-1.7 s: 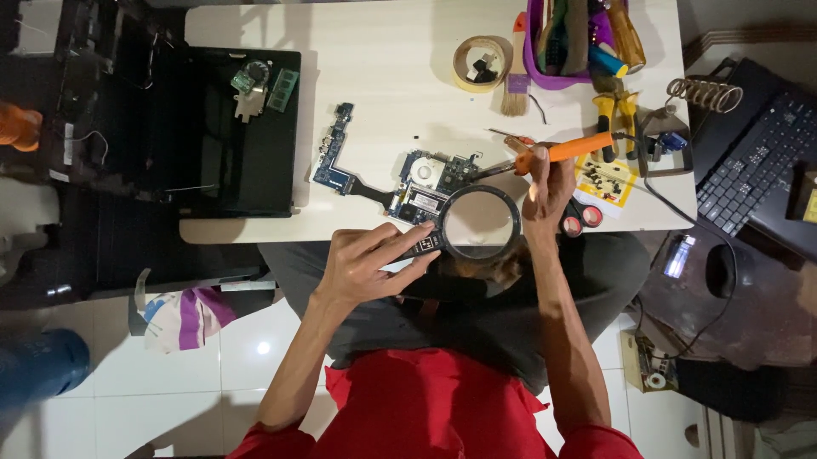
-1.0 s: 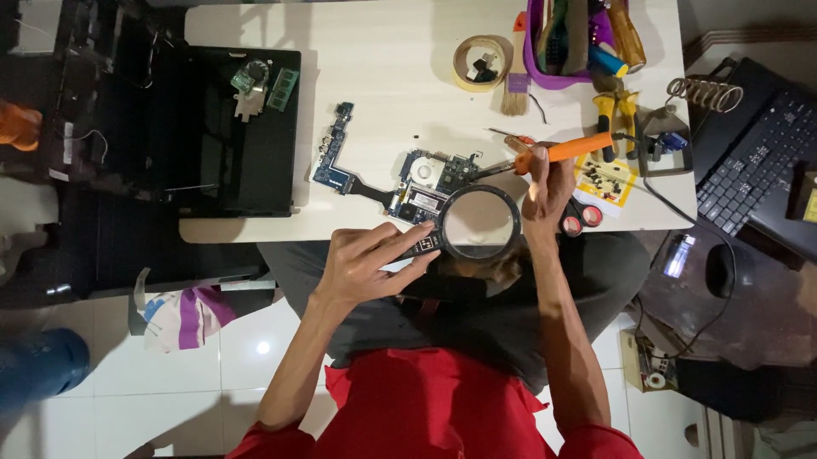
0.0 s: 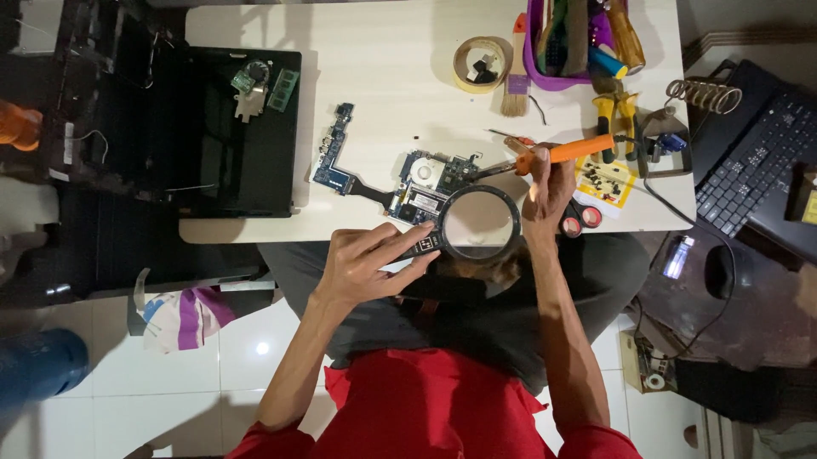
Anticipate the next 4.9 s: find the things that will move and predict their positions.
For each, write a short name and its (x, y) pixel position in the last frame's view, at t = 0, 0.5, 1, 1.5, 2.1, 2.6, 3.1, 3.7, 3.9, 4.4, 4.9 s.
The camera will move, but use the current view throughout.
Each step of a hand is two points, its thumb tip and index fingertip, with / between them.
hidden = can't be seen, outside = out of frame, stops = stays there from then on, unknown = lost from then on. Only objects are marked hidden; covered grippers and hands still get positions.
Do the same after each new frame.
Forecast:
orange soldering iron: (537, 157) (537, 157) (537, 157) (537, 157) (539, 157) (552, 158) (555, 173) (554, 173) (550, 174) stops
right hand: (539, 149)/(532, 154) (542, 150)/(534, 153) (540, 149)/(531, 154) (542, 148)/(531, 154) (544, 150)/(534, 151) (559, 154)/(548, 150) (549, 171)/(551, 159) (554, 169)/(547, 164) (546, 169)/(542, 163) (543, 172)/(541, 163) (540, 173)/(545, 156)

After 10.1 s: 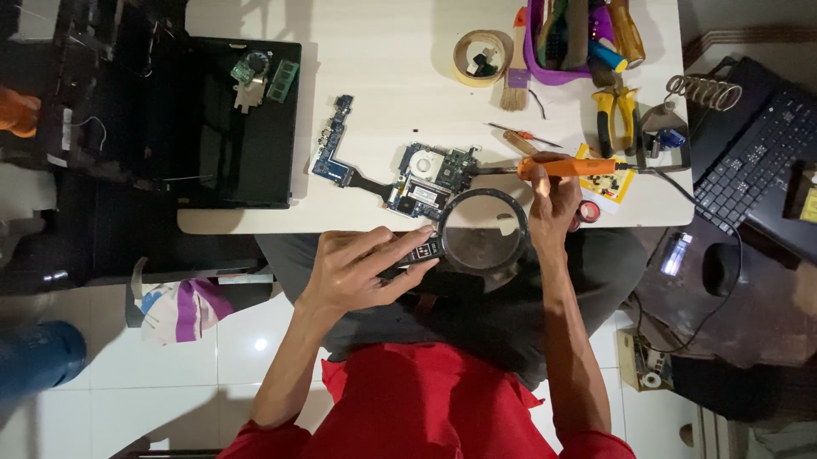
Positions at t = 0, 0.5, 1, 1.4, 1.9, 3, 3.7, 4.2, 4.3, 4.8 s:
black magnifying glass: (465, 237) (378, 118) (382, 107) (378, 107) (448, 184) (454, 198) (366, 127) (368, 120) (371, 103) (371, 103)
orange soldering iron: (541, 167) (548, 166) (550, 166) (545, 168) (545, 169) (541, 171) (542, 167) (544, 167) (544, 165) (584, 177)
left hand: (423, 251)/(432, 232) (376, 134)/(362, 121) (383, 121)/(372, 111) (379, 126)/(370, 115) (432, 205)/(432, 186) (429, 223)/(432, 203) (369, 142)/(358, 129) (374, 137)/(360, 119) (385, 147)/(372, 124) (473, 204)/(469, 206)
right hand: (536, 165)/(533, 159) (549, 163)/(546, 158) (550, 161)/(548, 157) (546, 162)/(544, 156) (544, 164)/(545, 157) (543, 169)/(536, 161) (543, 164)/(541, 158) (545, 163)/(544, 157) (544, 162)/(544, 155) (592, 176)/(595, 161)

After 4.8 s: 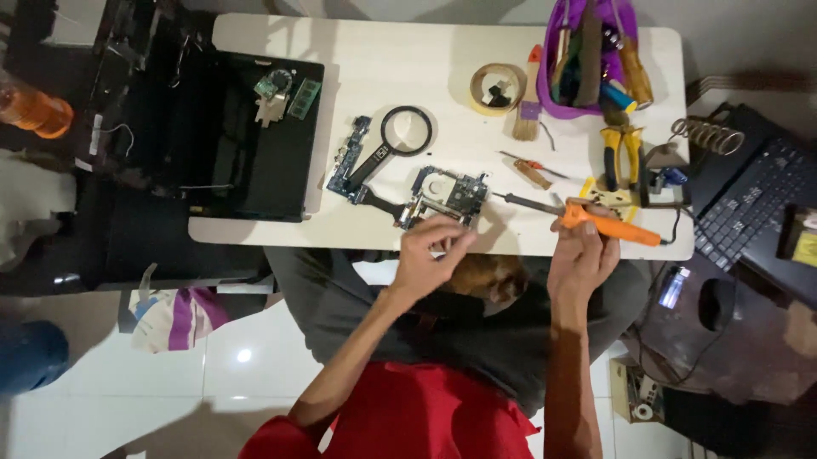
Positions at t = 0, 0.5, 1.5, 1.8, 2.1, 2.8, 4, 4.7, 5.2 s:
orange soldering iron: (582, 219) (601, 238) (535, 205) (547, 213) (539, 239) (444, 261) (488, 262) (485, 255) (484, 254)
flat metal file: (590, 54) (590, 54) (590, 54) (590, 54) (590, 54) (526, 37) (558, 244) (560, 243) (559, 234)
left hand: (477, 238)/(473, 239) (562, 245)/(562, 230) (534, 204)/(550, 201) (550, 215)/(566, 217) (544, 248)/(557, 242) (449, 271)/(462, 262) (488, 254)/(494, 278) (495, 255)/(493, 274) (494, 251)/(496, 265)
right hand: (590, 219)/(593, 205) (606, 245)/(617, 232) (508, 370)/(496, 329) (647, 101)/(645, 75) (623, 48)/(649, 27) (567, 69)/(580, 61) (532, 280)/(540, 245) (528, 277)/(537, 240) (522, 264)/(532, 228)

